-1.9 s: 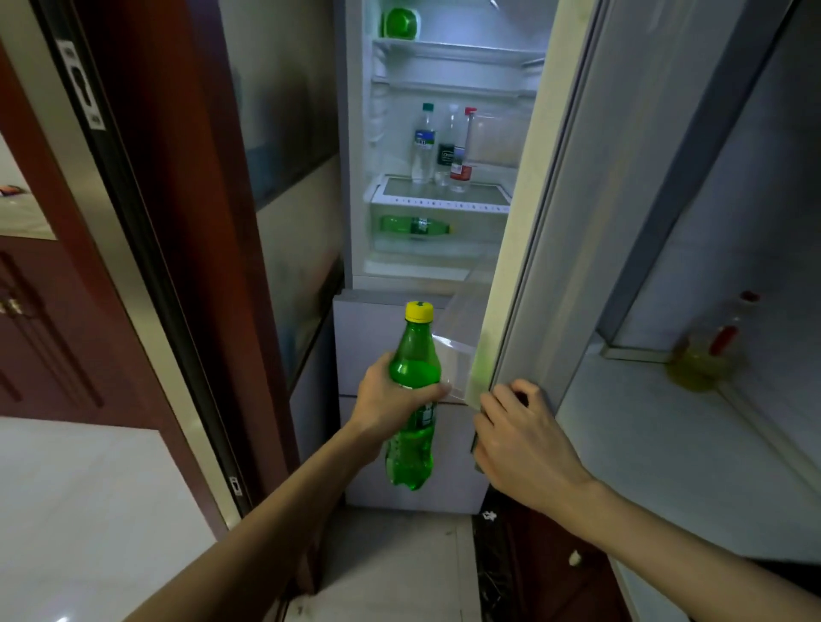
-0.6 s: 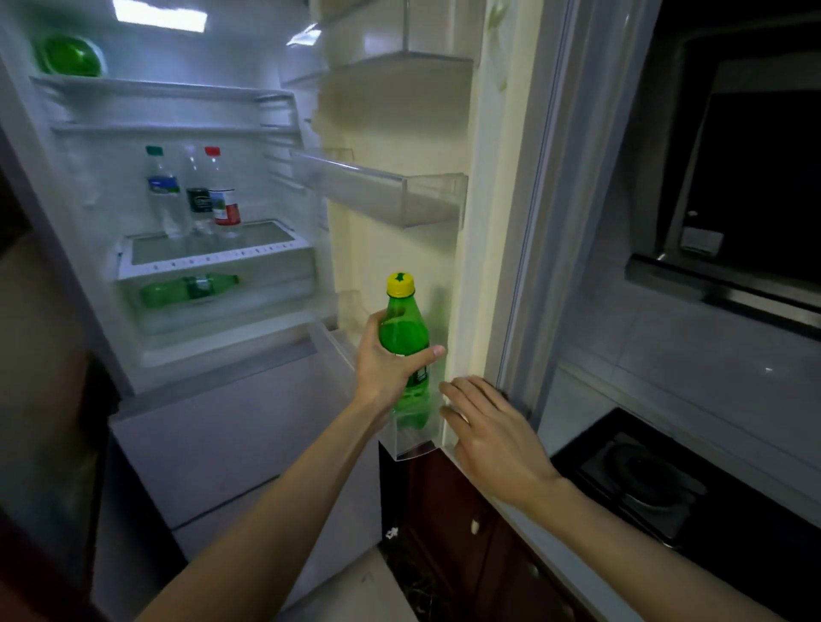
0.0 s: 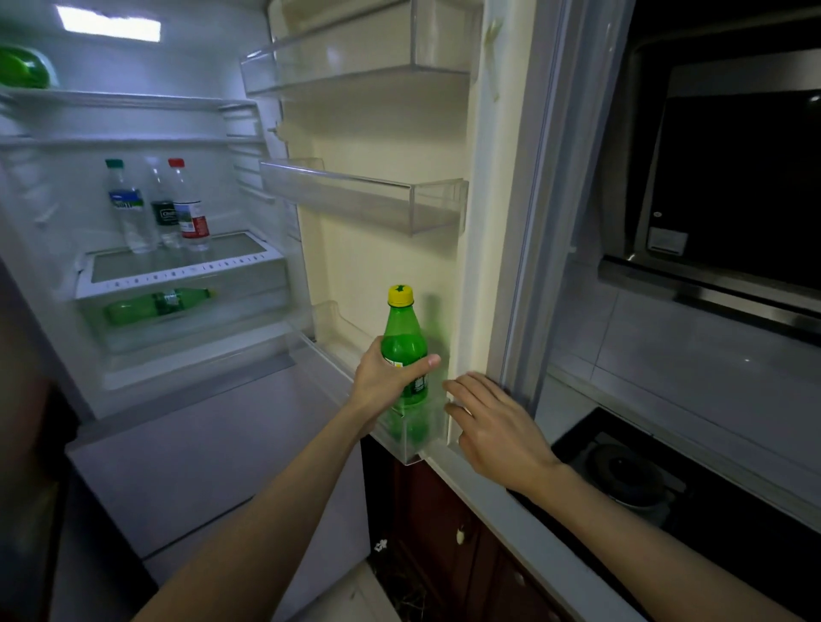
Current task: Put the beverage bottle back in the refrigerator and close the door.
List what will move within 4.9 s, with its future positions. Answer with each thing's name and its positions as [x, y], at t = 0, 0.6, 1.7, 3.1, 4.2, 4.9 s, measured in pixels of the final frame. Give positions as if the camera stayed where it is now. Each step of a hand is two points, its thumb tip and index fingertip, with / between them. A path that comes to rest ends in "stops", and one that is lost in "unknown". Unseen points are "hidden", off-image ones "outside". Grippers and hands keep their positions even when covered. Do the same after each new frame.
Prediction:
upper refrigerator door: [417, 224] [415, 224] [309, 281] [153, 208] [171, 225] [250, 259]
left hand: [443, 358]/[412, 346] [419, 395]/[383, 357] [307, 511]/[306, 480] [73, 444]/[43, 429] [106, 397]/[93, 383] [377, 415]/[378, 420]
right hand: [469, 428]/[455, 411] [488, 389]/[470, 374] [376, 347]/[335, 319] [8, 335]/outside [71, 323]/[53, 307] [470, 427]/[478, 424]

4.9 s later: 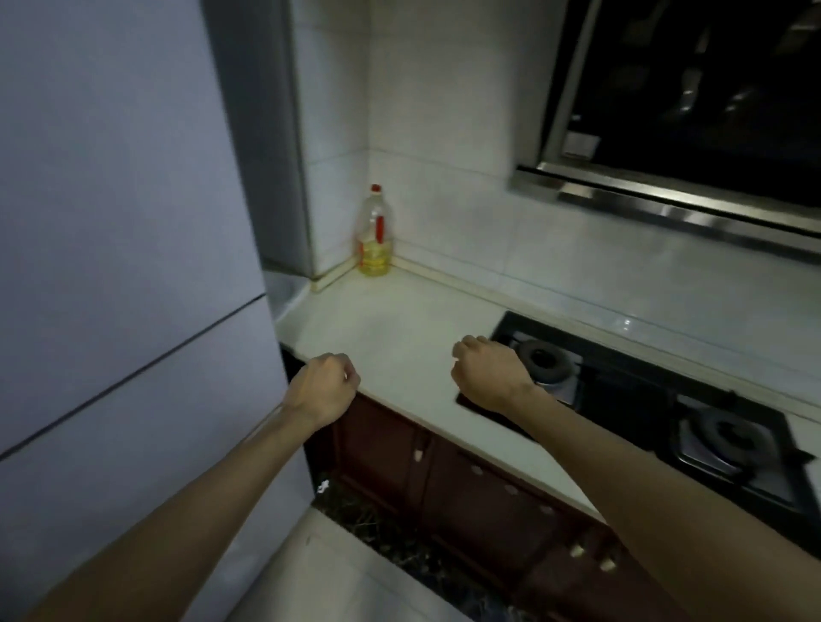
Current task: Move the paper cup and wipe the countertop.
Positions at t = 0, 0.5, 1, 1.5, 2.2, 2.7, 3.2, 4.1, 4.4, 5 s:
left hand: [351, 369]/[350, 375] [707, 449]/[693, 455] outside outside outside outside outside outside outside outside
right hand: [458, 357]/[459, 352] [814, 461]/[805, 457] outside outside outside outside outside outside outside outside

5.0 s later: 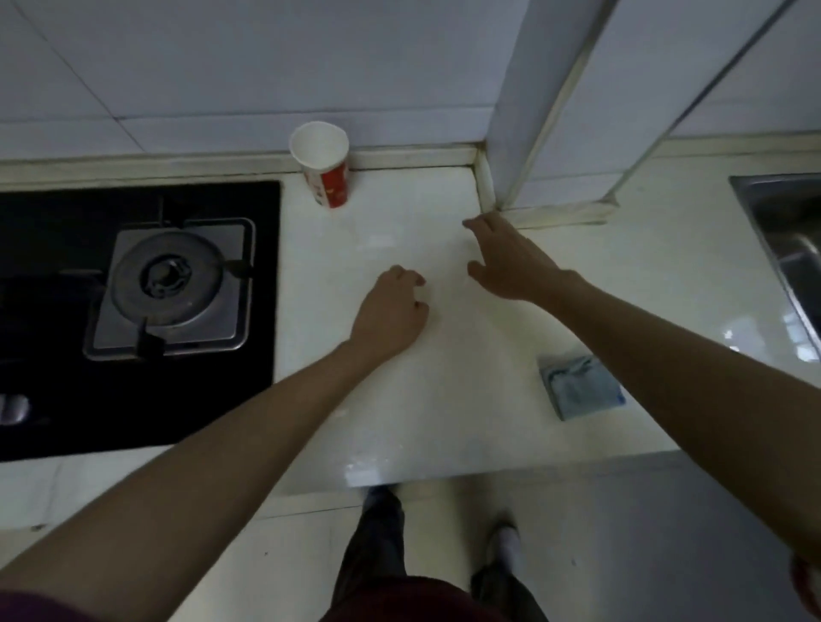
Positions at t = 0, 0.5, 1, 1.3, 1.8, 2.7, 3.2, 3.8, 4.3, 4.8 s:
folded blue cloth: [581, 386] [576, 390] [590, 394] [640, 424] [669, 402] [721, 176] [723, 177] [819, 356] [810, 417] [785, 399]
left hand: [417, 301]/[418, 279] [586, 481]/[577, 446] [579, 487]/[573, 431] [583, 484]/[570, 440] [650, 460]/[630, 417] [743, 343]/[694, 334] [733, 349]/[693, 331] [777, 443]/[750, 417] [747, 472]/[737, 427] [768, 444]/[740, 427]
right hand: [469, 262]/[468, 218] [595, 398]/[588, 359] [579, 440]/[576, 399] [625, 472]/[625, 429] [653, 434]/[645, 390] [696, 200]/[703, 170] [702, 199]/[707, 167] [793, 390]/[804, 345] [782, 456]/[781, 404] [772, 435]/[758, 386]

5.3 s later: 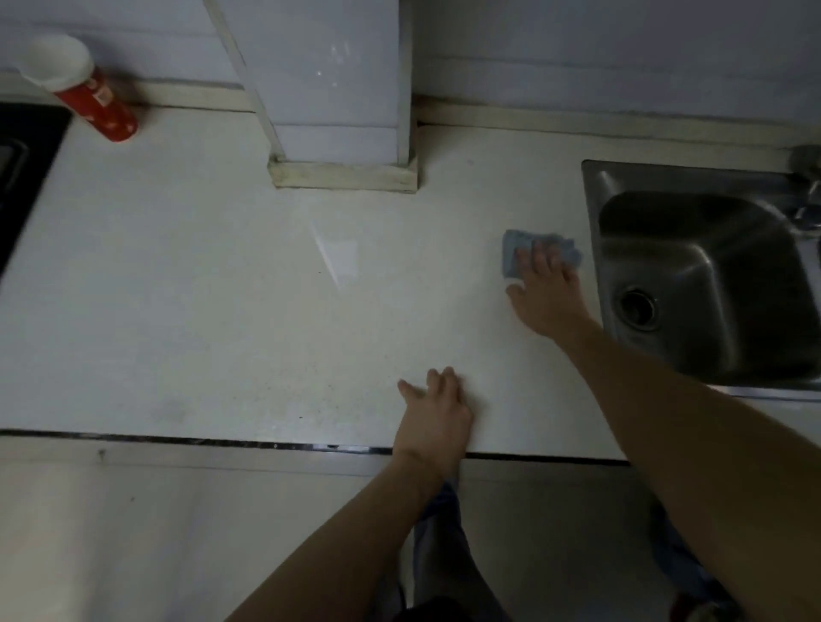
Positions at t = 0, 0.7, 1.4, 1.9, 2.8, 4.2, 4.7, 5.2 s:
folded blue cloth: [539, 255] [518, 143] [505, 193] [501, 345] [455, 309] [449, 197] [402, 380] [376, 413]
left hand: [448, 420]/[448, 392] [461, 364]/[456, 348] [452, 368]/[460, 337] [448, 381]/[445, 348] [393, 383]/[396, 365] [404, 369]/[399, 329] [323, 458]/[330, 423] [307, 454]/[311, 420]
right hand: [511, 286]/[528, 245] [487, 168]/[503, 136] [484, 232]/[486, 187] [490, 407]/[485, 342] [442, 362]/[440, 300] [437, 248]/[432, 189] [389, 445]/[382, 373] [356, 484]/[357, 407]

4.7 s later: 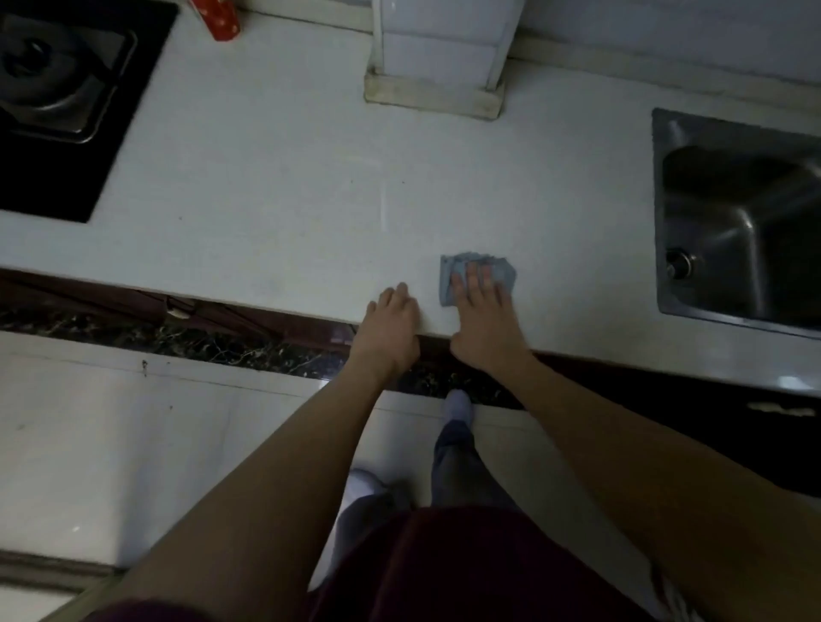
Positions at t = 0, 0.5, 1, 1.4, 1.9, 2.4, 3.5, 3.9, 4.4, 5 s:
folded blue cloth: [477, 278] [452, 305] [462, 178] [471, 124] [377, 119] [427, 186] [366, 211] [370, 123] [362, 121] [261, 269]
left hand: [404, 335]/[408, 311] [391, 331]/[392, 306] [386, 265]/[390, 257] [386, 257]/[400, 237] [381, 248]/[393, 234] [320, 283]/[335, 272] [272, 264]/[287, 249] [276, 235]/[290, 223] [257, 234]/[272, 219] [209, 288]/[223, 266]
right hand: [459, 334]/[459, 271] [428, 363]/[434, 299] [444, 222]/[449, 168] [446, 160]/[459, 112] [364, 163]/[363, 109] [408, 227]/[419, 176] [347, 256]/[357, 198] [354, 163]/[359, 112] [341, 163]/[350, 111] [223, 314]/[252, 259]

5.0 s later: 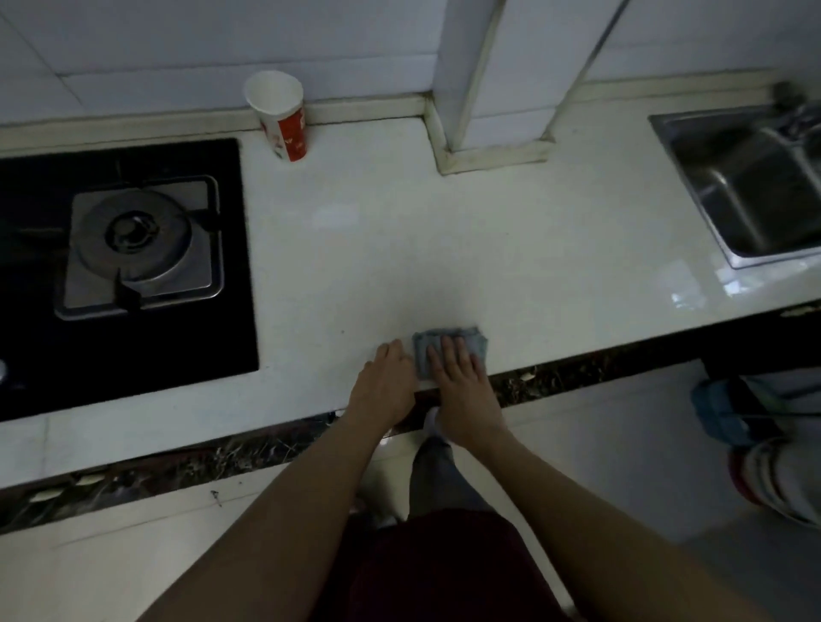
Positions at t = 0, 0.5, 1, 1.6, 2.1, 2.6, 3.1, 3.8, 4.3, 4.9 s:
folded blue cloth: [449, 351] [442, 353] [426, 222] [405, 140] [394, 124] [366, 158] [387, 287] [366, 382] [344, 292] [334, 162]
left hand: [411, 385]/[404, 361] [391, 364]/[391, 336] [399, 305]/[395, 271] [398, 285]/[392, 258] [396, 282]/[393, 259] [395, 282]/[391, 261] [367, 381]/[367, 354] [324, 445]/[315, 414] [310, 365]/[307, 333] [300, 312]/[289, 279]
right hand: [432, 404]/[434, 345] [423, 404]/[427, 345] [418, 267]/[411, 216] [401, 172]/[392, 130] [375, 154]/[383, 119] [367, 199]/[349, 152] [387, 336]/[370, 280] [352, 439]/[347, 375] [326, 340]/[327, 286] [318, 204]/[319, 155]

